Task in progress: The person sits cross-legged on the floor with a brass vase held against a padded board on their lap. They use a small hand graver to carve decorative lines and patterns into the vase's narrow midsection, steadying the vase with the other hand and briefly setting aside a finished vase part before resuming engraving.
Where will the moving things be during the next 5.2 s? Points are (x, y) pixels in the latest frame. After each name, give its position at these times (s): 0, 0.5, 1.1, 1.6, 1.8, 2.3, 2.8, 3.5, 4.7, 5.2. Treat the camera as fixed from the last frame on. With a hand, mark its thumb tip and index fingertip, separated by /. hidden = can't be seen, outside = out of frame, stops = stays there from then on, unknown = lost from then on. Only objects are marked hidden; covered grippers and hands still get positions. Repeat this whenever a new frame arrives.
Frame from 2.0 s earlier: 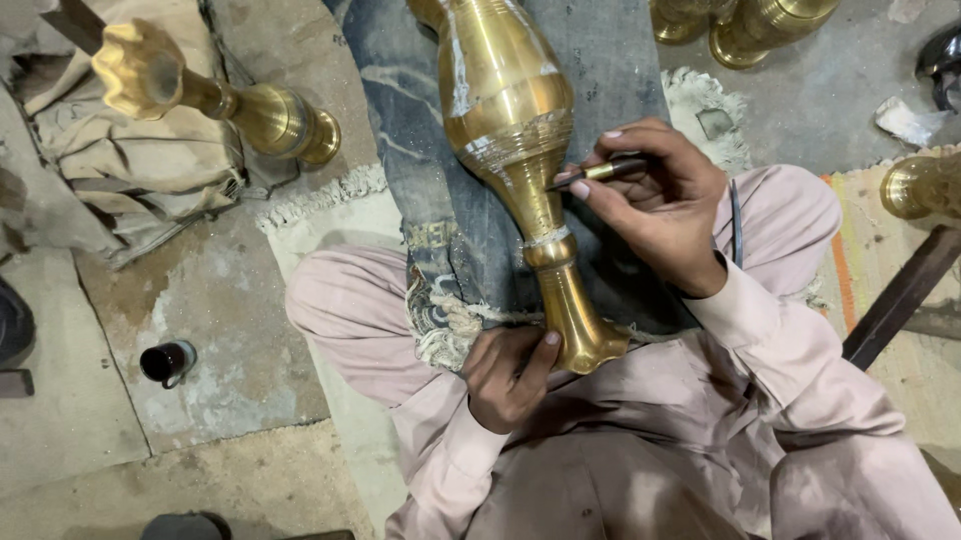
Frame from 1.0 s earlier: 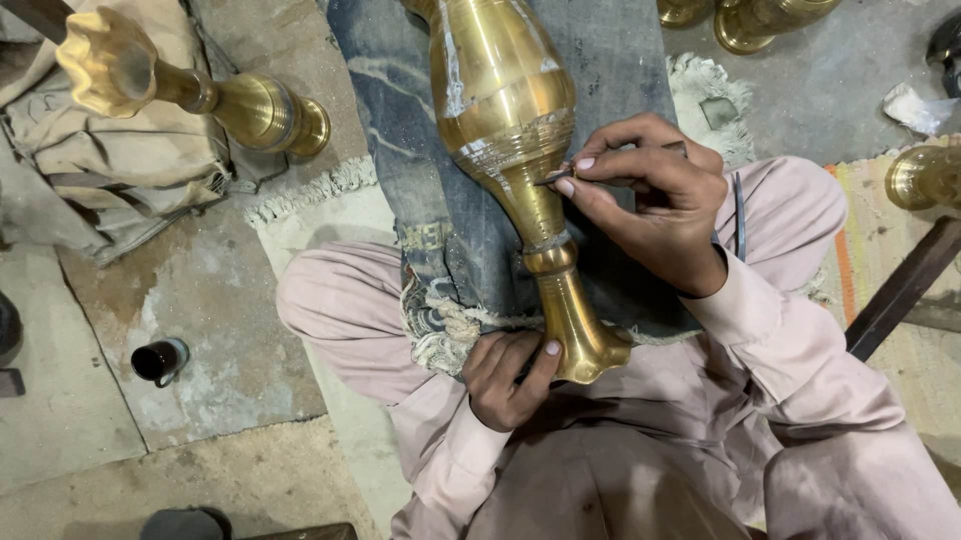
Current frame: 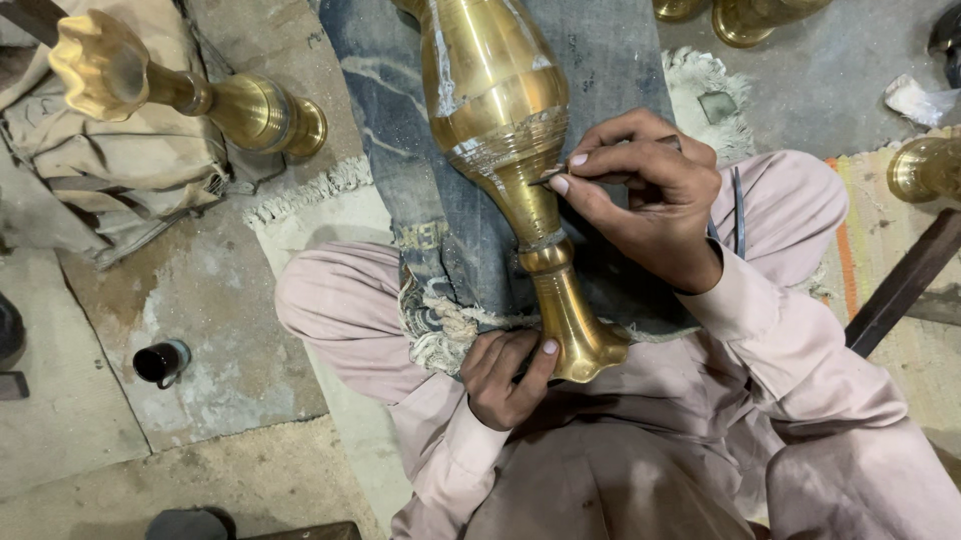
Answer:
small hand graver: (569, 171) (571, 182) (570, 169) (572, 168) (573, 179) (570, 167) (570, 170) (572, 177) (588, 185) (660, 164)
left hand: (544, 348)/(551, 338) (548, 347)/(552, 340) (543, 347)/(552, 339) (543, 346)/(552, 340) (546, 349)/(555, 341) (544, 348)/(552, 339) (546, 347)/(551, 338) (548, 347)/(552, 339) (543, 353)/(561, 338) (562, 351)/(583, 325)
right hand: (564, 179)/(578, 163) (568, 191)/(576, 177) (565, 177)/(579, 162) (567, 178)/(578, 161) (566, 188)/(577, 174) (564, 178)/(577, 160) (566, 178)/(579, 161) (568, 185)/(578, 169) (581, 196)/(590, 178) (652, 178)/(673, 156)

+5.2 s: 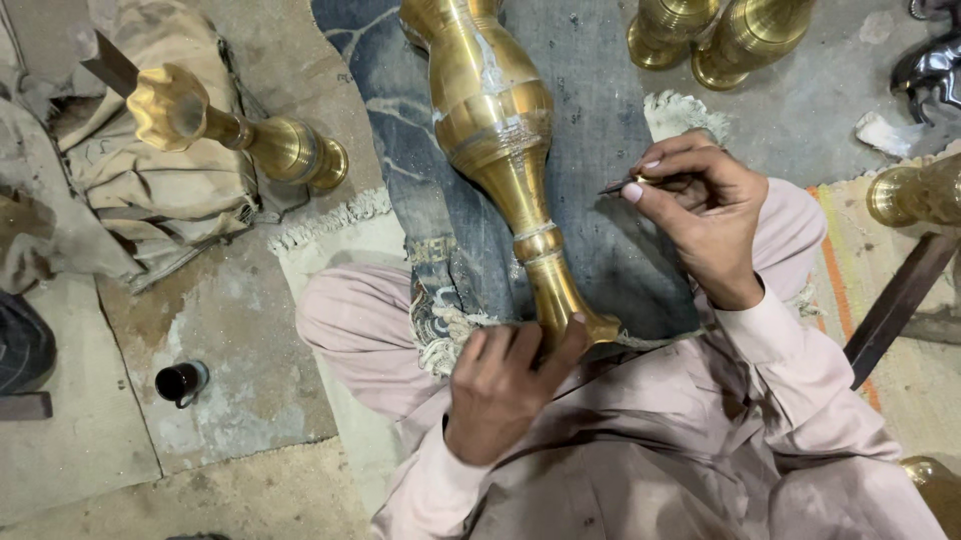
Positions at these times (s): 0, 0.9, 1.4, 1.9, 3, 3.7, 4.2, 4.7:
small hand graver: (638, 180) (561, 167) (559, 166) (557, 166) (557, 165) (556, 165) (559, 180) (561, 182)
left hand: (556, 346)/(574, 319) (543, 340)/(544, 324) stops
right hand: (632, 192)/(649, 172) (559, 175)/(568, 158) (554, 176)/(568, 160) (553, 175)/(564, 160) (553, 175)/(564, 160) (554, 175)/(562, 159) (554, 188)/(562, 175) (554, 189)/(565, 178)

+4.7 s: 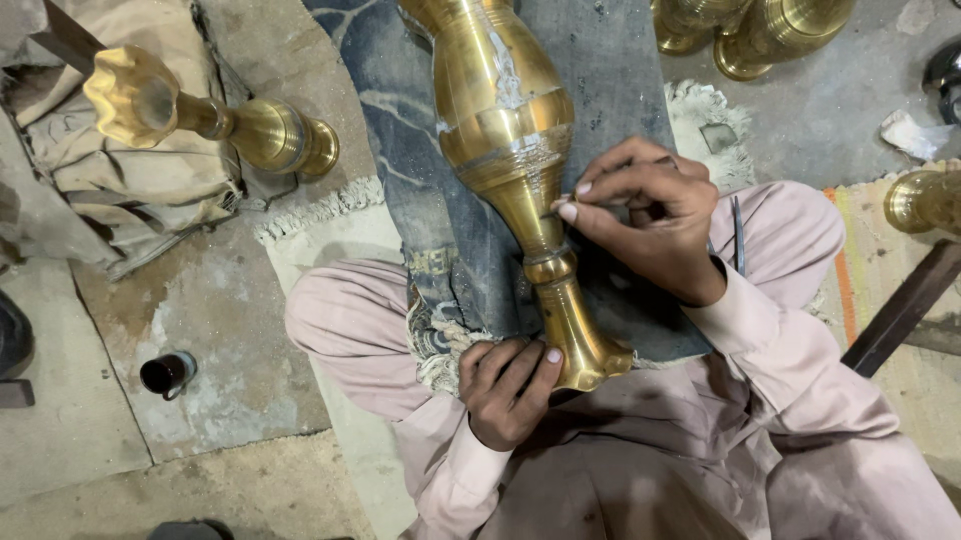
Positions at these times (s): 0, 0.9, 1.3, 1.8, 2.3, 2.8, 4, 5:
brass vase with scalloped rim: (517, 171) (514, 155) stops
small hand graver: (578, 199) (650, 179) (611, 178) (576, 167) (575, 167) (573, 167) (577, 199) (588, 159)
left hand: (549, 361)/(555, 350) (555, 371)/(576, 337) (522, 350)/(540, 328) (526, 343)/(539, 328) (531, 341)/(540, 329) (527, 340)/(540, 328) (527, 343)/(540, 330) (523, 336)/(536, 310)
right hand: (570, 207)/(584, 196) (641, 194)/(661, 171) (599, 195)/(615, 151) (570, 177)/(589, 161) (568, 178)/(585, 162) (569, 176)/(582, 161) (567, 204)/(583, 193) (579, 175)/(594, 135)

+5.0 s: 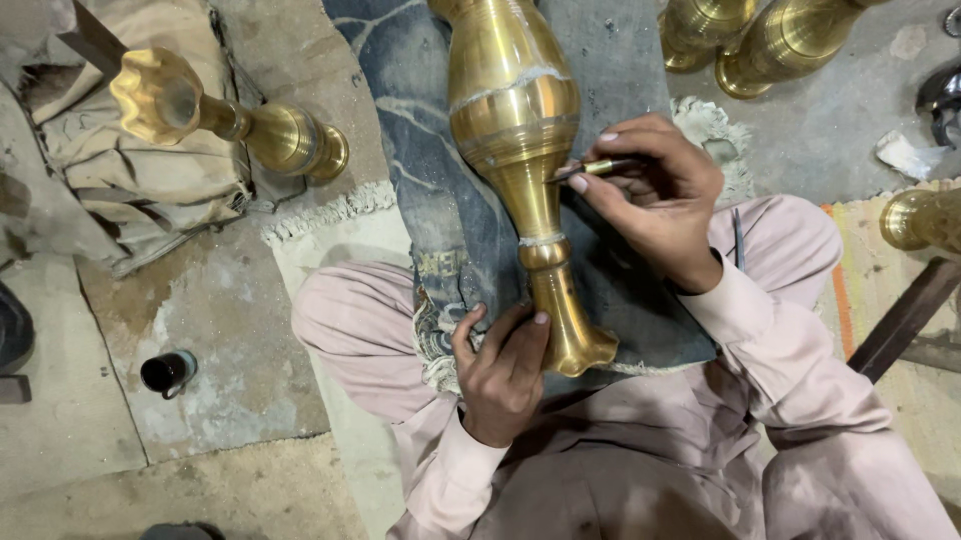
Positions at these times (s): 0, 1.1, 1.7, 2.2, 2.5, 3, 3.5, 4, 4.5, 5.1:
small hand graver: (598, 166) (575, 168) (574, 169) (573, 172) (574, 170) (576, 190) (578, 189) (625, 164) (625, 172) (579, 169)
left hand: (529, 338)/(543, 312) (531, 356)/(528, 304) (528, 356)/(529, 303) (528, 359)/(528, 304) (524, 359)/(528, 304) (527, 357)/(528, 303) (520, 355)/(526, 302) (553, 348)/(564, 313) (535, 343)/(544, 312) (527, 343)/(545, 322)
right hand: (588, 182)/(604, 144) (567, 176)/(584, 163) (568, 177)/(582, 165) (568, 180)/(579, 166) (569, 180)/(585, 168) (569, 197)/(582, 187) (571, 199)/(584, 186) (620, 176)/(638, 158) (617, 184)/(636, 161) (573, 178)/(588, 162)

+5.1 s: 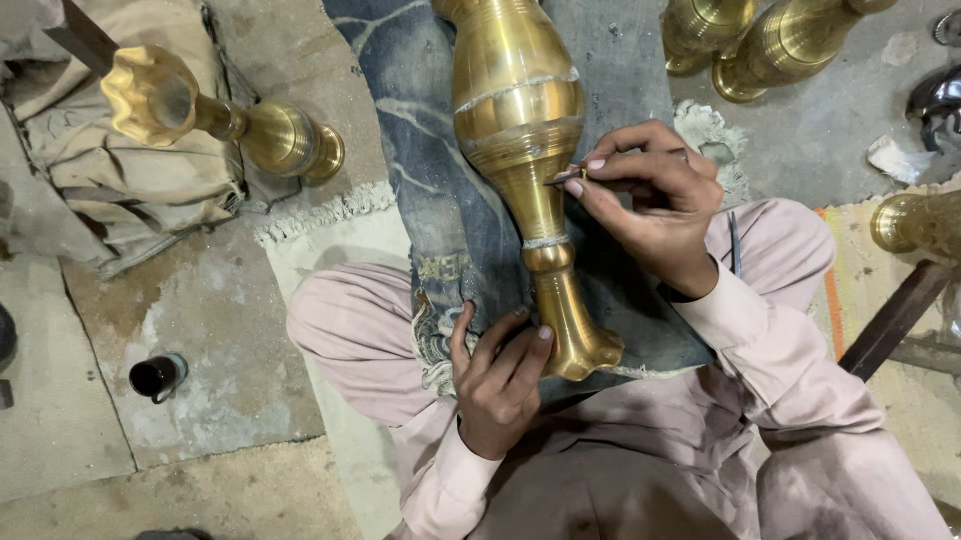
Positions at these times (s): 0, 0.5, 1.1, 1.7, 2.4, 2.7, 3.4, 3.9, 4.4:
small hand graver: (584, 174) (583, 171) (582, 171) (583, 182) (585, 195) (595, 188) (611, 178) (585, 180) (583, 176)
right hand: (578, 182)/(594, 167) (578, 179)/(591, 165) (578, 181)/(592, 167) (579, 188)/(590, 178) (579, 199)/(591, 189) (588, 197)/(600, 179) (604, 190)/(617, 165) (580, 188)/(592, 171) (577, 185)/(591, 168)

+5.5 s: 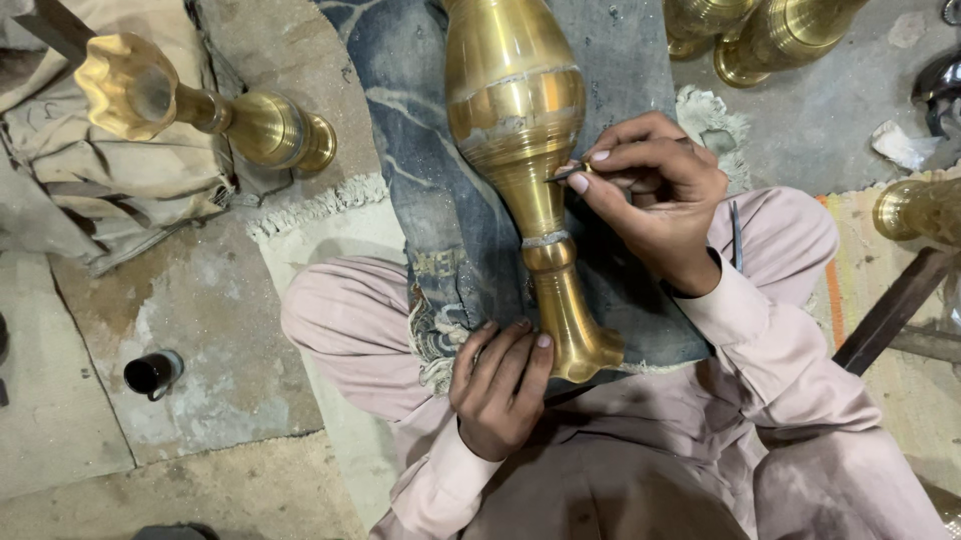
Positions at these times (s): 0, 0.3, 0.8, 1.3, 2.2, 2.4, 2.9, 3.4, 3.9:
small hand graver: (589, 168) (588, 170) (583, 167) (581, 168) (582, 170) (583, 184) (584, 189) (618, 166) (646, 166)
right hand: (583, 175)/(596, 158) (581, 179)/(599, 161) (577, 177)/(594, 162) (577, 177)/(594, 162) (577, 179)/(593, 165) (574, 190)/(591, 179) (575, 194)/(591, 181) (611, 179)/(626, 168) (631, 176)/(654, 154)

